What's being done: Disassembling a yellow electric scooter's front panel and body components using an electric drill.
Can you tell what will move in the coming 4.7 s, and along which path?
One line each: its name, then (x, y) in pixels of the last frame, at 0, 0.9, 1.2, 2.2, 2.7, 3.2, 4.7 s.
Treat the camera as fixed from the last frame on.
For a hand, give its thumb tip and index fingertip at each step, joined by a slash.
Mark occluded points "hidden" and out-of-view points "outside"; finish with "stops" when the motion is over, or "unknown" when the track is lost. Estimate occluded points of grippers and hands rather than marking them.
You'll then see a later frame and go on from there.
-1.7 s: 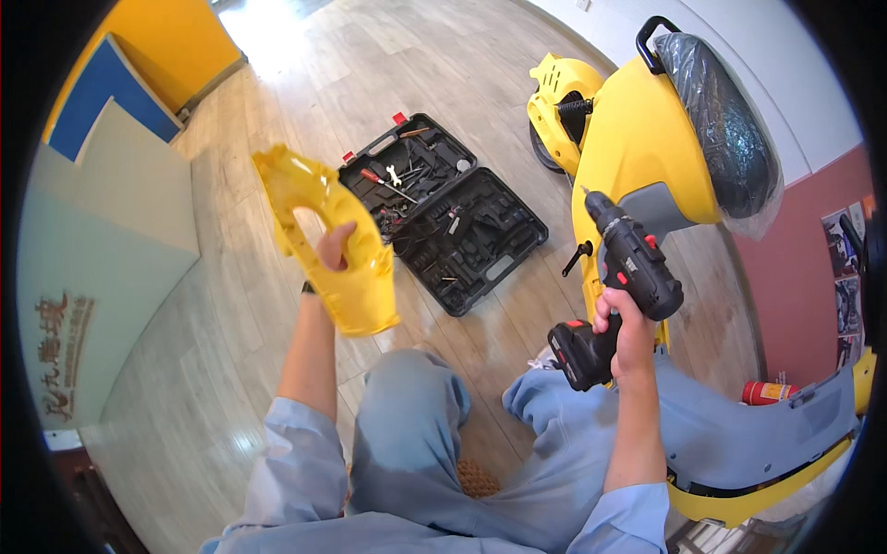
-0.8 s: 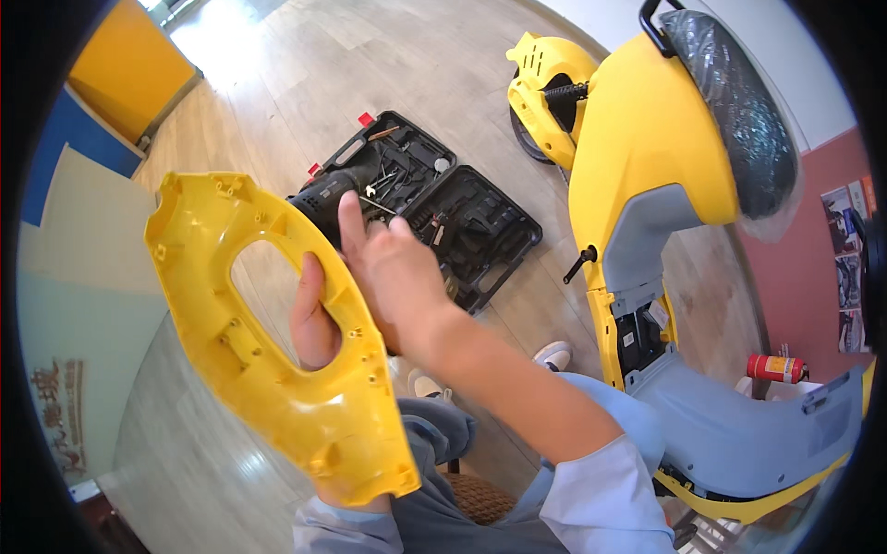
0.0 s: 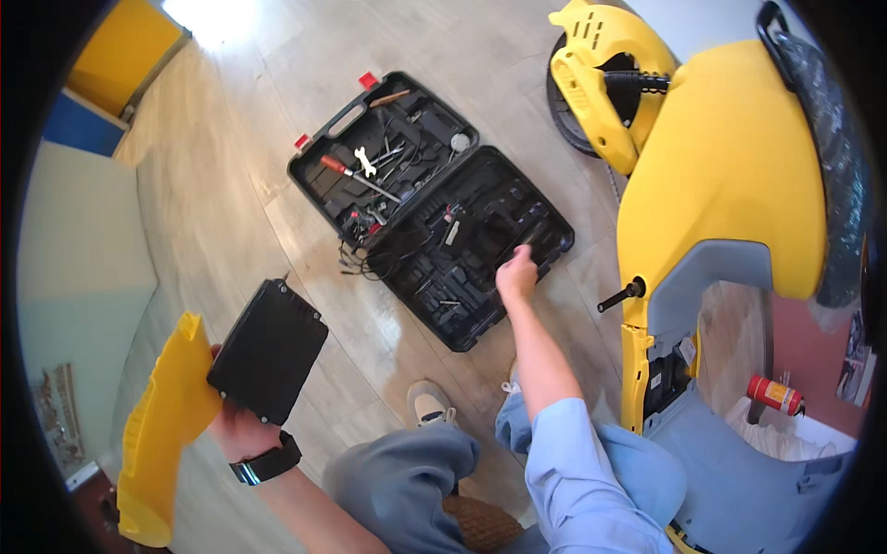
yellow plastic cover with oval opening: (164, 422) (165, 390) (166, 381) (175, 380) (179, 374) (180, 374) (180, 388)
black cordless drill: (266, 353) (281, 348) (285, 347) (299, 350) (301, 348) (305, 349) (304, 360)
black charger with cable: (460, 231) (460, 231) (460, 231) (460, 231) (460, 231) (458, 234) (423, 214)
black metal bracket: (535, 235) (522, 191) (515, 201) stops
right hand: (503, 260)/(514, 250) (514, 211)/(522, 206) (504, 245)/(508, 240) (492, 259)/(494, 260) (515, 226)/(523, 227) (453, 248)/(469, 239) (481, 253)/(480, 254)

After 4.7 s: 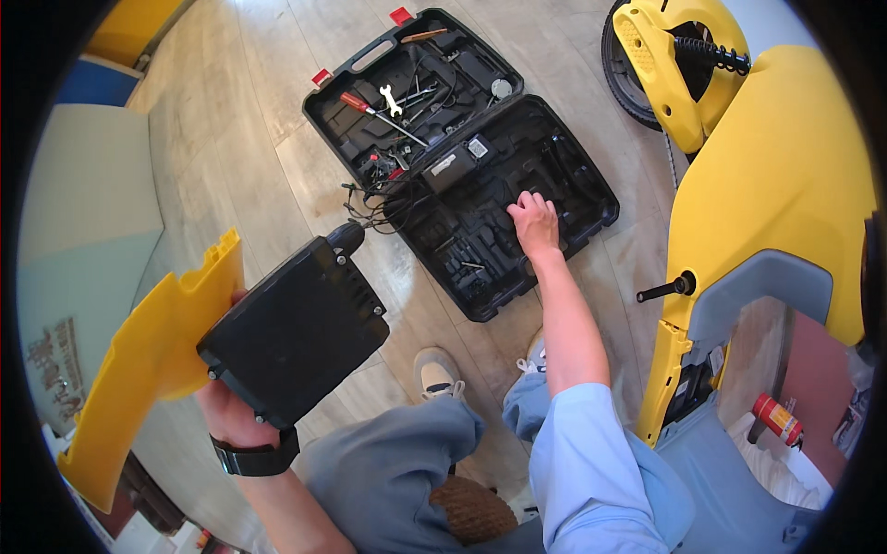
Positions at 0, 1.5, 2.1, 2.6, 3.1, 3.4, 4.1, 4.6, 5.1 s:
yellow plastic cover with oval opening: (150, 360) (152, 349) (156, 350) (153, 354) (172, 377) (212, 402) hidden outside outside
black cordless drill: (294, 328) (296, 325) (297, 329) (305, 316) (312, 301) (398, 396) (410, 288) (445, 113) (490, 54)
left hand: (194, 339)/(224, 293) (194, 328)/(231, 285) (194, 326)/(231, 286) (190, 338)/(228, 274) (200, 317)/(243, 241) (315, 441)/(369, 371) (405, 266)/(400, 224) (442, 190)/(439, 149) (462, 40)/(489, 56)
right hand: (516, 213)/(515, 215) (544, 212)/(543, 207) (566, 201)/(569, 203) (581, 206)/(586, 208) (580, 171)/(577, 158) outside outside outside outside

